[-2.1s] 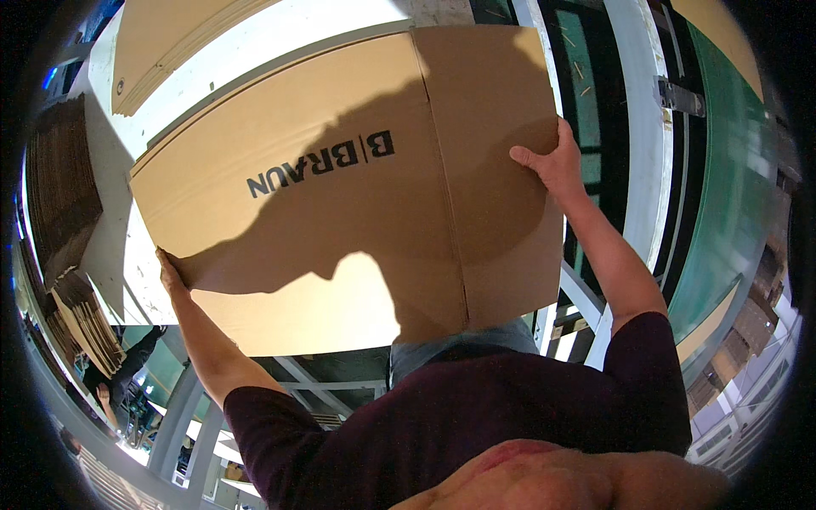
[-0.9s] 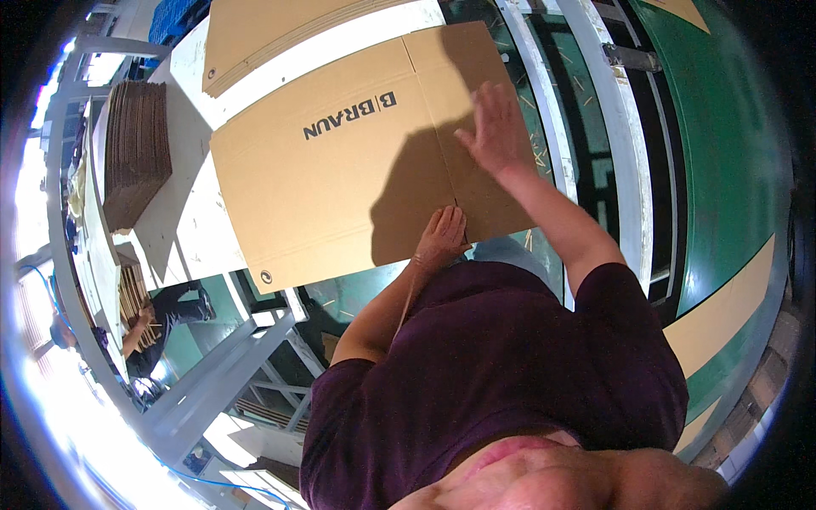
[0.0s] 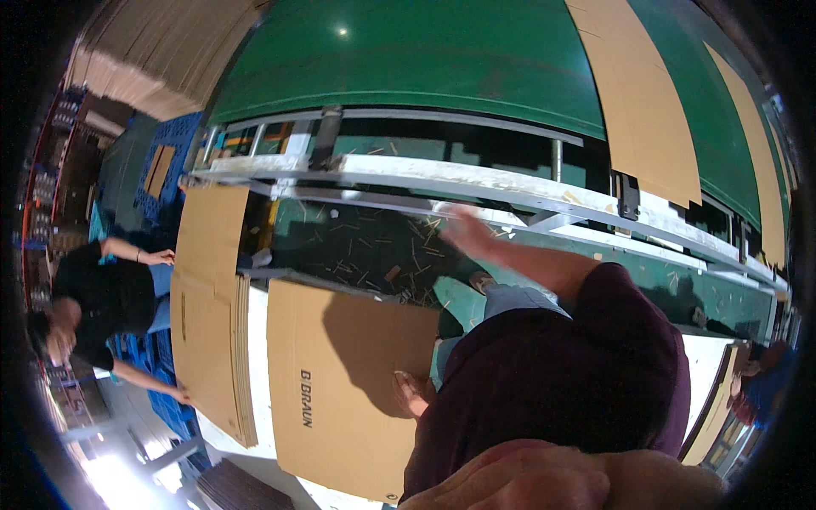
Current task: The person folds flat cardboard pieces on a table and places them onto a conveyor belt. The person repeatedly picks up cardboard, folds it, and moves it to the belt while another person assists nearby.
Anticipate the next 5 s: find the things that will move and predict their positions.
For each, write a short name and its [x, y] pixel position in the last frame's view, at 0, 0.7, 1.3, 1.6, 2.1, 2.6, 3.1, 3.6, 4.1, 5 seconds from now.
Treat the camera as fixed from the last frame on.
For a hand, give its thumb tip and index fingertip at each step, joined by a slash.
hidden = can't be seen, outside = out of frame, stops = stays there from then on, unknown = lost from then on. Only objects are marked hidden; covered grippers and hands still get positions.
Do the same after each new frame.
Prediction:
flat B|BRAUN cardboard box: [635, 96] [635, 96] [482, 63] [509, 43] [373, 128] [304, 407] [327, 467] [328, 436] [324, 427] [330, 431]
left hand: [427, 377]/[405, 372] [416, 376]/[404, 373] [420, 377]/[402, 372] [429, 379]/[405, 374] [433, 377]/[407, 373] [426, 366]/[412, 363] [435, 375]/[426, 371] [436, 387]/[416, 378] [434, 372]/[416, 365] [435, 371]/[420, 365]
right hand: [451, 237]/[447, 219] [505, 164]/[503, 149] [540, 144]/[532, 127] [613, 31]/[605, 24] [454, 125]/[456, 129] [410, 332]/[403, 322] [419, 394]/[414, 394] [393, 307]/[387, 295] [378, 303]/[369, 300] [365, 327]/[350, 309]

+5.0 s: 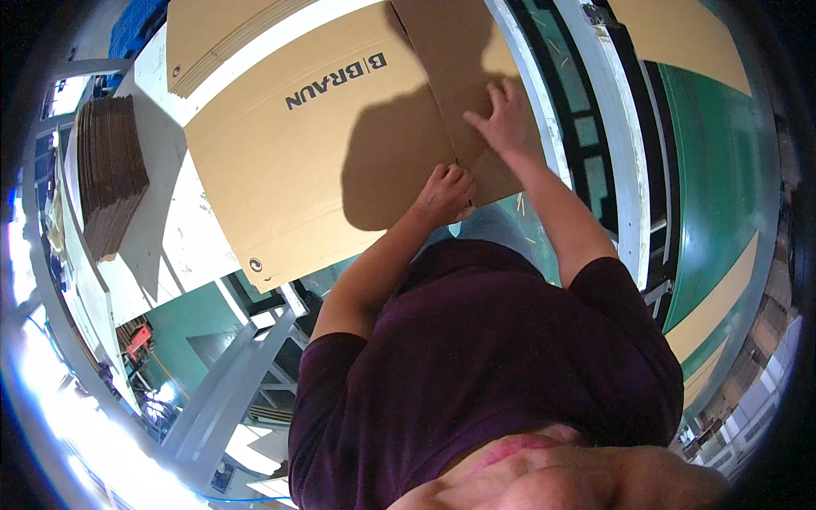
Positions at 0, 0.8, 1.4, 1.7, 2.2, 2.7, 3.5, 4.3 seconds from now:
flat B|BRAUN cardboard box: [363, 147] [366, 120] [417, 119] stops
flat B|BRAUN cardboard box: [718, 300] [718, 300] [718, 300] [718, 300] [718, 300] [715, 191] [720, 172] [601, 124]
left hand: [469, 209]/[466, 190] [474, 209]/[471, 189] [448, 202]/[447, 175] [432, 198]/[428, 175] [432, 200]/[432, 173] [429, 198]/[425, 173] [437, 200]/[439, 172] [455, 200]/[451, 184]
right hand: [475, 111]/[492, 86] [490, 51]/[508, 61] [516, 116]/[529, 98] [653, 204]/[646, 203] [653, 172]/[652, 168] [666, 254]/[674, 240] [736, 229]/[740, 238] [553, 176]/[544, 163]

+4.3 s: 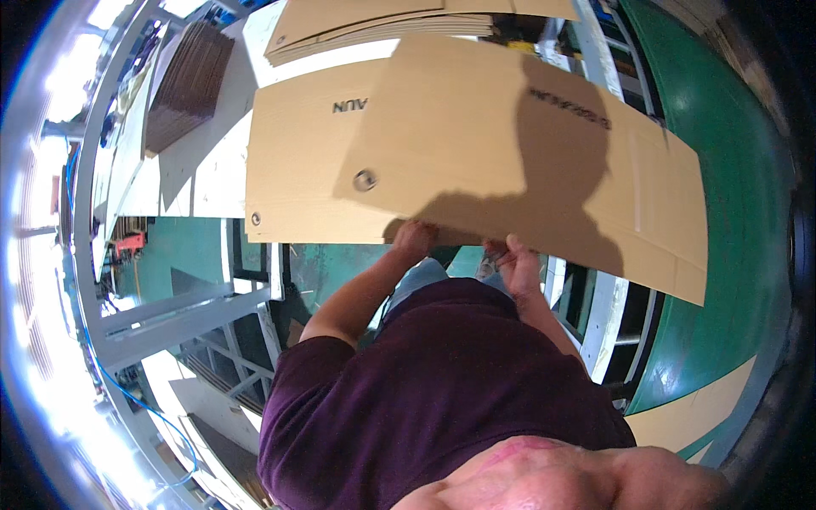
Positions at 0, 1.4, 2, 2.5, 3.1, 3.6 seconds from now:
flat B|BRAUN cardboard box: [523, 159] [414, 161] [388, 152] [389, 153] [384, 155] [382, 154]
left hand: [433, 237]/[436, 224] [441, 248]/[444, 232] [439, 250]/[447, 222] [448, 250]/[454, 222] [447, 257]/[454, 233] [439, 256]/[445, 237]
right hand: [516, 235]/[513, 223] [586, 181]/[591, 167] [495, 165]/[511, 144] [493, 89]/[505, 73] [451, 63]/[454, 65] [448, 72]/[455, 63]

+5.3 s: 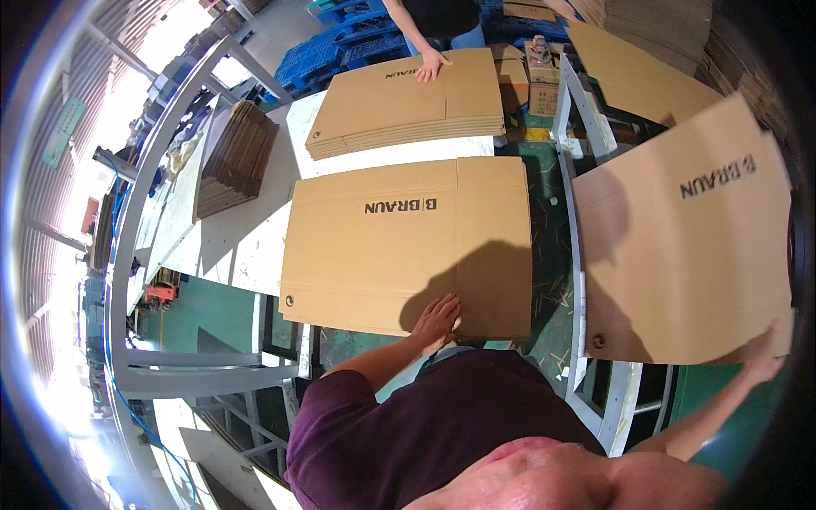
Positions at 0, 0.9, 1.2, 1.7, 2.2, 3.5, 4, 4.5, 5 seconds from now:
flat B|BRAUN cardboard box: [689, 242] [539, 240] [465, 250] [464, 257] [444, 246] [418, 252] [416, 268] [415, 265] [411, 253]
left hand: [453, 334]/[459, 305] [459, 331]/[459, 315] [455, 334]/[457, 325] [406, 348]/[402, 349] [487, 331]/[489, 327] [465, 342]/[472, 315] [463, 344]/[472, 326] [463, 340]/[471, 320] [457, 340]/[463, 314]
right hand: [772, 328]/[778, 333] [526, 311]/[522, 303] [454, 331]/[449, 323] [418, 345]/[424, 356] [615, 278]/[627, 263] [501, 228]/[511, 208] [481, 164]/[481, 157] [514, 199]/[540, 194] [502, 260]/[541, 250]

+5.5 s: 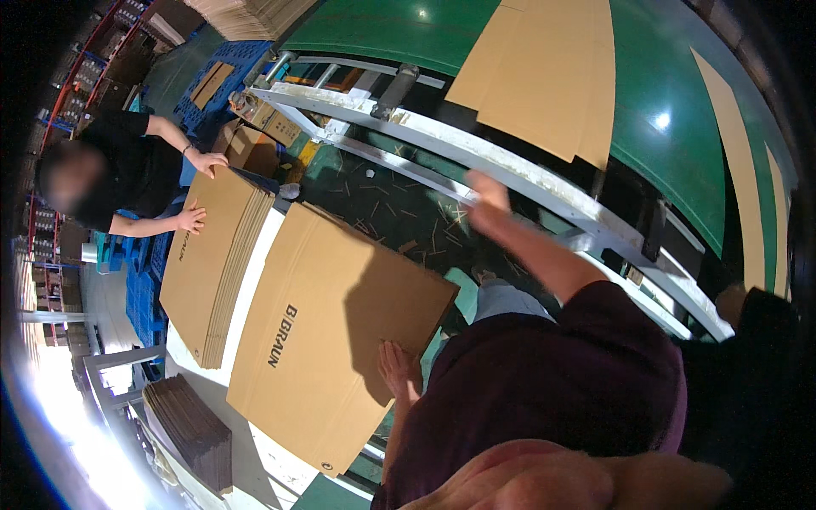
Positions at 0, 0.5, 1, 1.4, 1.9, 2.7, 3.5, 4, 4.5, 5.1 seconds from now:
flat B|BRAUN cardboard box: [546, 70] [480, 29] [425, 76] [395, 106] [328, 166] [324, 352] [339, 317] [325, 341] [321, 343] [323, 336]
left hand: [415, 357]/[395, 344] [412, 364]/[393, 352] [413, 359]/[393, 346] [406, 351]/[388, 340] [413, 345]/[395, 334] [441, 367]/[437, 362] [418, 342]/[411, 337] [420, 345]/[411, 342] [418, 342]/[406, 338] [421, 347]/[402, 342]
right hand: [468, 205]/[469, 181] [515, 103]/[508, 87] unknown

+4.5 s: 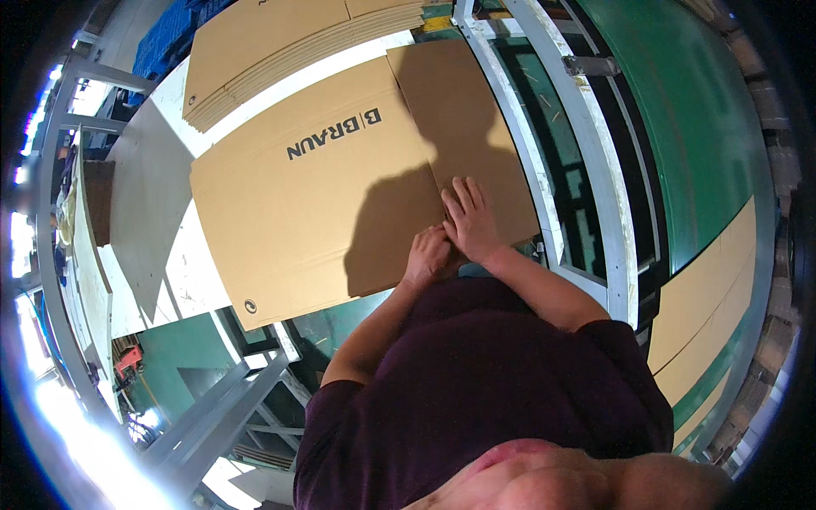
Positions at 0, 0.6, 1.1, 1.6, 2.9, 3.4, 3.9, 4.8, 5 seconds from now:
flat B|BRAUN cardboard box: [714, 329] [714, 329] [714, 329] [714, 329] [680, 57] [685, 35] [682, 32] [604, 114] [636, 116]
left hand: [453, 254]/[447, 242] [449, 260]/[440, 243] [451, 260]/[442, 241] [453, 258]/[448, 225] [398, 281]/[399, 255] [407, 288]/[400, 256] [409, 284]/[405, 257] [412, 275]/[409, 248] [422, 262]/[422, 238]
right hand: [446, 220]/[446, 191] [450, 234]/[440, 208] [465, 253]/[443, 231] [472, 239]/[471, 196] [617, 99]/[618, 86] [602, 61]/[601, 46] [661, 92]/[662, 76] [633, 167]/[629, 167] [684, 163]/[679, 163]

